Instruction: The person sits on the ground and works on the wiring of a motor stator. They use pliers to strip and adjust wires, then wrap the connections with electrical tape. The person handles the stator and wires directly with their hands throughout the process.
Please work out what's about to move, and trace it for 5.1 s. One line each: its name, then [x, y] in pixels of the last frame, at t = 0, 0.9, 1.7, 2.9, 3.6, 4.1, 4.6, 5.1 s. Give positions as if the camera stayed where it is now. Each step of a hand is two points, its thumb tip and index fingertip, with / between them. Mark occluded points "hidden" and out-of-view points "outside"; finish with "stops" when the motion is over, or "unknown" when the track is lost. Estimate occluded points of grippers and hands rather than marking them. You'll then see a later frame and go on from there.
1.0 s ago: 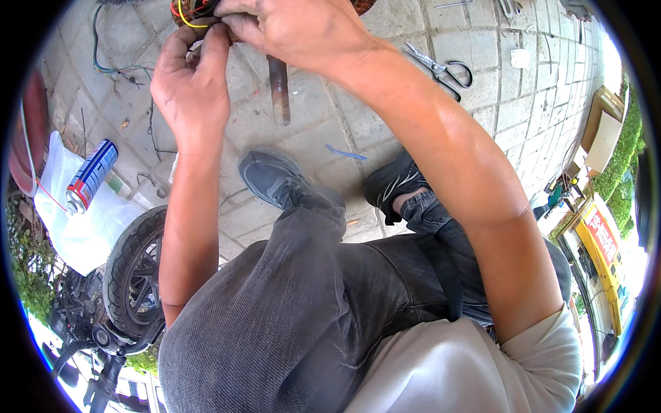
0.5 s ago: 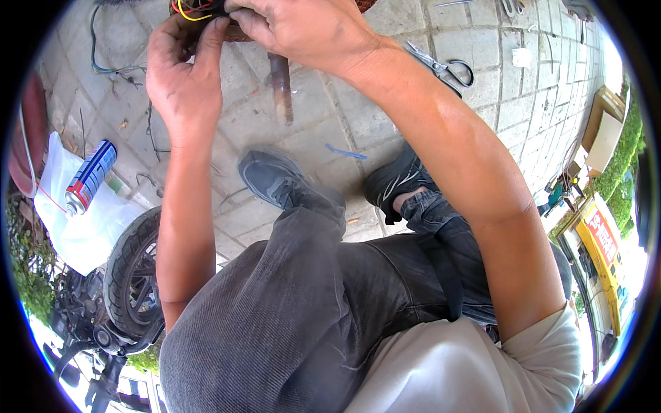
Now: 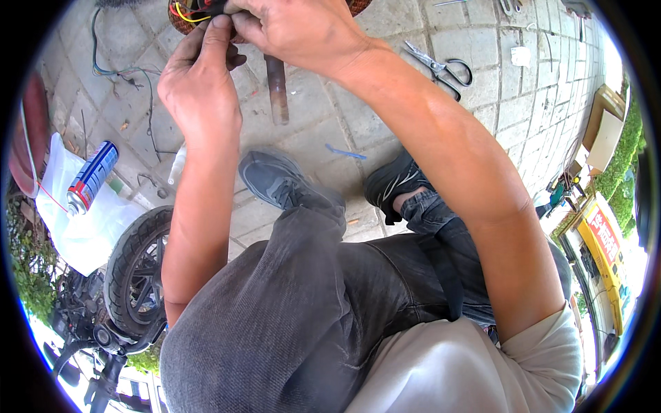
black electrical tape: [214, 11] [213, 9] [208, 20] [214, 20] [219, 14] [219, 19] [210, 22] [205, 25]
left hand: [222, 21]/[223, 20] [209, 20]/[208, 8] [213, 18]/[207, 10] [212, 29]/[211, 15] [213, 27]/[210, 14] [217, 29]/[222, 11] [220, 24]/[219, 12] [216, 28]/[211, 20]
right hand: [235, 30]/[230, 15] [240, 20]/[240, 8] [232, 14]/outside [249, 25]/[251, 11] [245, 23]/[246, 9] [247, 36]/[240, 19] [233, 13]/[225, 3] [236, 8]/[224, 0]

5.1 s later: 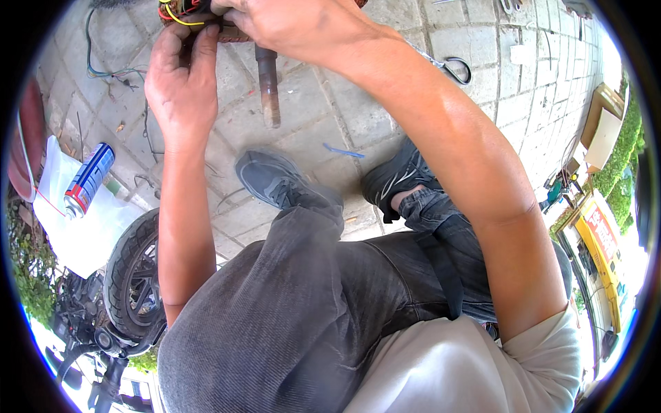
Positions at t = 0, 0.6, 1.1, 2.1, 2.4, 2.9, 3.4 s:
black electrical tape: [199, 26] [200, 19] [208, 9] [204, 17] stops
left hand: [210, 28]/[205, 21] [205, 24]/[197, 26] [214, 18]/[213, 9] [199, 27]/[198, 13] [212, 27]/[208, 14] [205, 24]/[212, 14] [216, 25]/[213, 11]
right hand: [231, 8]/outside [234, 4]/outside [234, 14]/[235, 4] [228, 25]/[229, 11] [234, 23]/[235, 10] [237, 29]/[234, 14] [247, 27]/[236, 7]

